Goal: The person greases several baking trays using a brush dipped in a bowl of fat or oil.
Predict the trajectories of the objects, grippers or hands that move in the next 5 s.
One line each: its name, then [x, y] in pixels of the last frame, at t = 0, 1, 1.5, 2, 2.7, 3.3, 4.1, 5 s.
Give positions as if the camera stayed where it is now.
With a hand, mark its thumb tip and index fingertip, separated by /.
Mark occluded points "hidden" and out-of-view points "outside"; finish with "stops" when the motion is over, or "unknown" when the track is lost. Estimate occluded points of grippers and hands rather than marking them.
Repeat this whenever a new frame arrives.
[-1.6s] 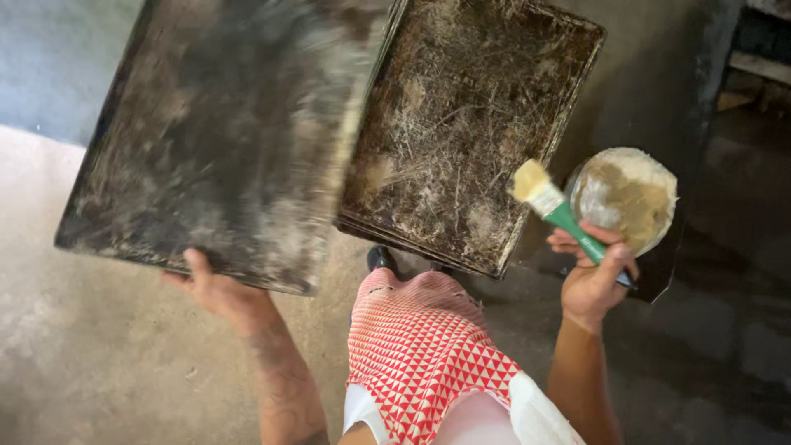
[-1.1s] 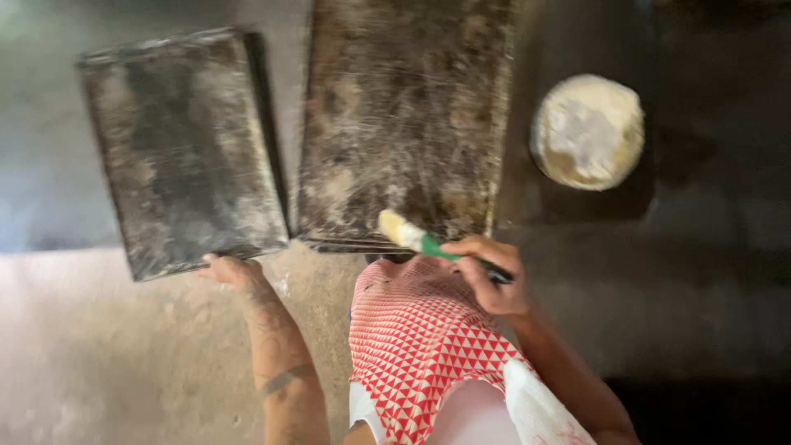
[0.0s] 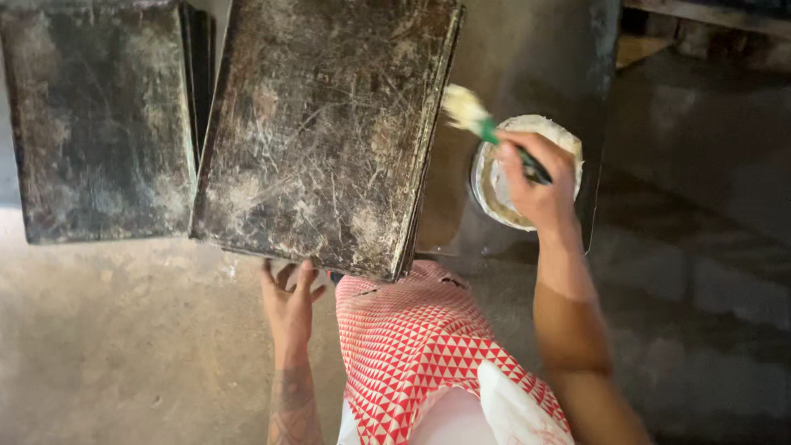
green-handled pastry brush: [492, 132] [324, 284] [273, 249] [251, 141] [222, 228] [275, 200] [404, 205] [537, 208]
dark metal baking tray: [324, 133] [301, 131] [299, 142] [306, 139] [320, 129] [317, 122] [90, 196] [111, 139]
left hand: [304, 265]/[265, 256] [299, 263]/[303, 265] [300, 272]/[304, 267] [312, 269]/[314, 264] [323, 267]/[321, 258] [316, 262]/[322, 263] [85, 318]/[68, 310] [165, 273]/[169, 267]
right hand: [511, 143]/[506, 134] [351, 289]/[353, 282] [297, 249]/[299, 244] [272, 167]/[275, 158] [249, 240]/[239, 233] [284, 239]/[283, 231] [439, 214]/[423, 202] [559, 212]/[545, 214]

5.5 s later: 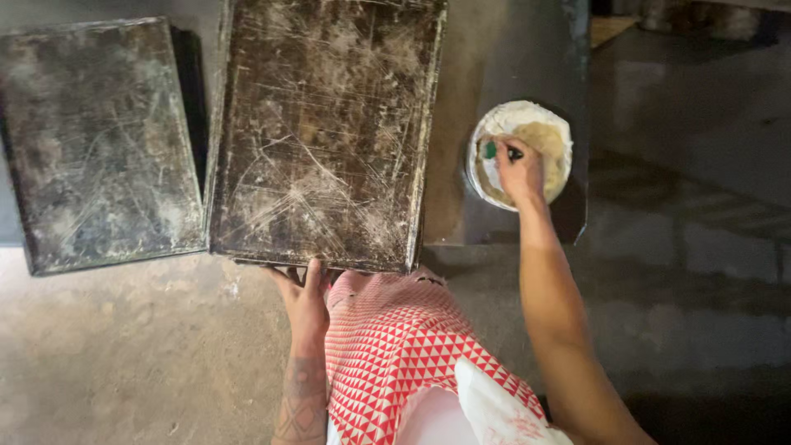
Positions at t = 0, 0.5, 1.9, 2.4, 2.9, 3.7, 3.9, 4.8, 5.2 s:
green-handled pastry brush: [494, 150] [403, 110] [298, 247] [253, 273] [217, 184] [337, 191] [382, 171] [387, 237] [451, 223]
dark metal baking tray: [324, 130] [310, 144] [312, 132] [313, 128] [319, 128] [301, 157] [286, 160] [113, 148] [115, 172]
left hand: [314, 268]/[265, 263] [310, 273]/[249, 270] [319, 269]/[253, 276] [322, 272]/[269, 267] [323, 268]/[265, 273] [290, 282]/[281, 270] [257, 268]/[230, 251] [115, 253]/[86, 254] [384, 322]/[381, 309]
right hand: [499, 144]/[498, 143] [403, 124]/[407, 129] [318, 251]/[319, 243] [278, 280]/[280, 271] [240, 230]/[247, 218] [360, 202]/[351, 202] [410, 186]/[400, 181] [413, 246]/[404, 241] [481, 236]/[468, 229]

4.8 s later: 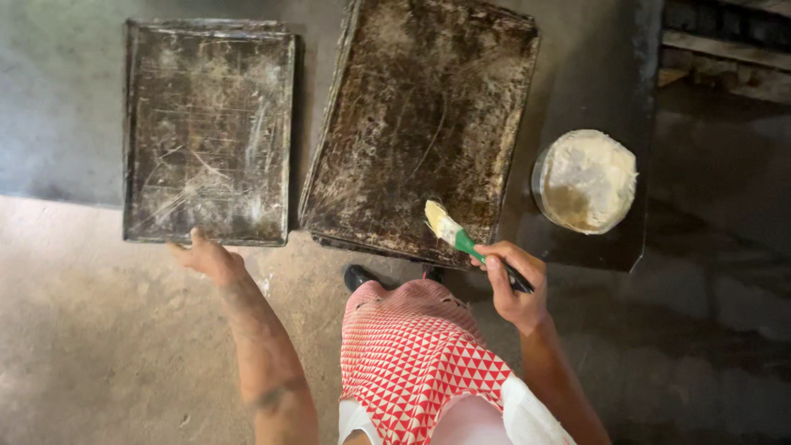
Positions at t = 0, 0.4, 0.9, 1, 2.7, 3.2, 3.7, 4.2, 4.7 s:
green-handled pastry brush: [467, 244] [527, 239] [596, 230] [620, 199] [419, 284] [382, 251] [362, 154] [389, 42] [400, 199]
dark metal baking tray: [210, 136] [212, 157] stops
dark metal baking tray: [420, 130] [420, 130] [420, 130] [420, 130] [401, 151] [401, 152] [404, 157] [411, 163] [399, 169]
left hand: [195, 230]/[170, 228] [504, 310]/[508, 297] [651, 343]/[631, 344] [674, 342]/[641, 348] [391, 279]/[362, 257] [400, 286]/[368, 259] [405, 282]/[375, 263] [409, 284]/[378, 264] [396, 293]/[378, 280]
right hand: [493, 256]/[483, 250] [558, 255]/[544, 247] [624, 237]/[610, 237] [639, 211]/[627, 214] [448, 292]/[448, 287] [402, 252]/[405, 247] [371, 196]/[375, 192] [380, 86]/[383, 84] [421, 212]/[411, 207]

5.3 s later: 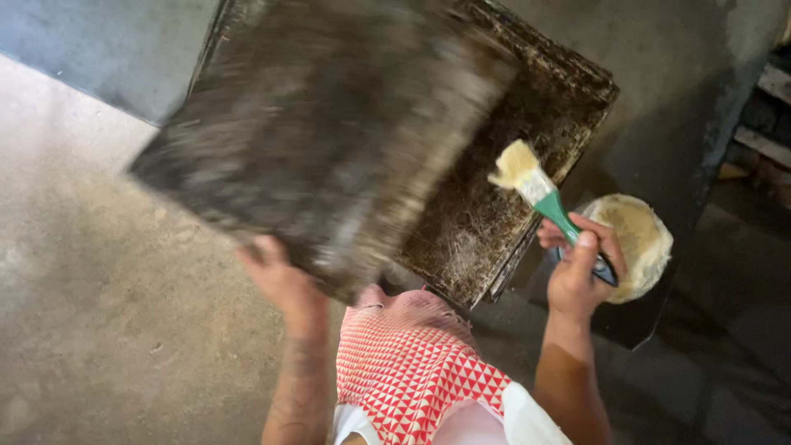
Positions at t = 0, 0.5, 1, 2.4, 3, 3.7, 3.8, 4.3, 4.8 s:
green-handled pastry brush: [552, 208] [481, 257] [604, 285] [466, 315] [446, 262] [483, 102] [487, 67] [470, 56] [464, 156]
dark metal baking tray: [324, 138] [261, 117] [276, 90] [255, 110] stops
dark metal baking tray: [519, 173] [519, 173] [519, 173] [451, 165] [451, 167] [445, 171] [448, 169] [458, 167] [450, 160]
left hand: [263, 234]/[244, 222] [226, 204]/[214, 202] [240, 198]/[242, 194] [390, 276]/[367, 249] [394, 276]/[375, 250] [397, 284]/[373, 255] [398, 283]/[372, 254] [403, 282]/[367, 250] [403, 279]/[378, 251]
right hand: [586, 234]/[572, 219] [510, 272]/[497, 264] [628, 305]/[617, 302] [485, 338]/[494, 334] [471, 274]/[471, 266] [471, 129]/[475, 130] [467, 114]/[475, 115] [458, 72]/[460, 71] [486, 182]/[483, 174]

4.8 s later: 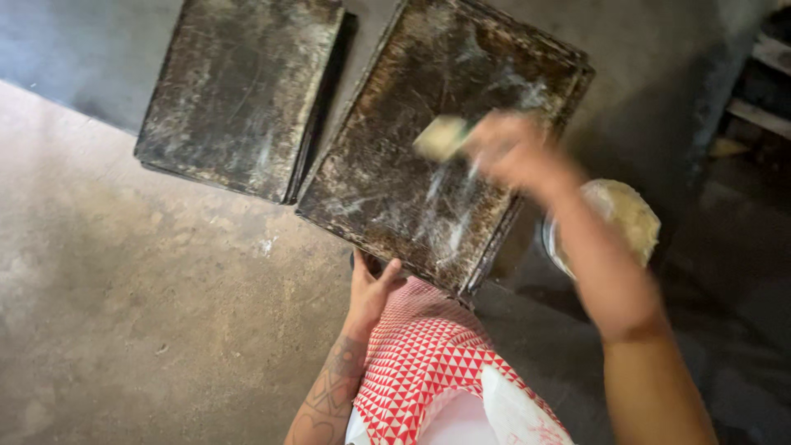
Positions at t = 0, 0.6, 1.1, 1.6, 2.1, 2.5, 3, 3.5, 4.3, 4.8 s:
green-handled pastry brush: [455, 136] [512, 216] [610, 233] [506, 279] [691, 294] [639, 285] [563, 142] [532, 151] [396, 240] [418, 101]
dark metal baking tray: [442, 142] [435, 150] [251, 111] [229, 92] [239, 88] stops
dark metal baking tray: hidden hidden [480, 140] [480, 140] [480, 140] [480, 140] [459, 144] [445, 139] [431, 135] [430, 141]
left hand: [398, 264]/[373, 237] [379, 256]/[376, 258] [224, 228]/[199, 229] [211, 189]/[196, 187] [263, 235]/[264, 224] [389, 262]/[344, 234] [384, 250]/[342, 222] [386, 249]/[344, 224] [387, 253]/[338, 231] [386, 256]/[337, 232]
right hand: [478, 162]/[475, 154] [525, 248]/[522, 232] [643, 264]/[639, 245] [555, 295]/[535, 288] [709, 296]/[690, 300] [649, 280]/[648, 283] [568, 168]/[569, 152] [536, 170]/[536, 170] [402, 261]/[408, 254] [420, 136]/[426, 134]

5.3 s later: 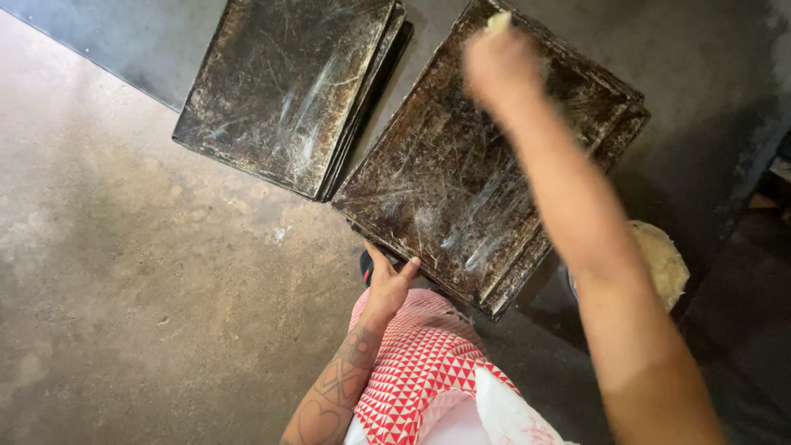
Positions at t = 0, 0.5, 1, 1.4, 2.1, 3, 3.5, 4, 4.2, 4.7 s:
green-handled pastry brush: [497, 27] [570, 87] [507, 252] [500, 255] [494, 286] [661, 262] [619, 181] [614, 151] [466, 295] [414, 247]
dark metal baking tray: [482, 151] [487, 150] [504, 152] [467, 142] [288, 108] [279, 83] stops
dark metal baking tray: hidden hidden hidden [669, 194] [669, 194] [709, 222] [635, 202] [581, 201] [563, 194] [524, 182]
left hand: [416, 261]/[366, 232] [423, 258]/[371, 230] [385, 223]/[335, 192] [340, 199]/[337, 192] [242, 193]/[220, 189] [428, 280]/[390, 246] [422, 268]/[389, 233] [417, 271]/[386, 240] stops
right hand: [470, 61]/[477, 70] [542, 99]/[541, 101] [525, 270]/[513, 261] [533, 268]/[513, 260] [513, 311]/[507, 295] [674, 264]/[667, 264] [616, 209]/[617, 202] [593, 178]/[594, 186] [491, 309]/[496, 305] [443, 247]/[446, 240]

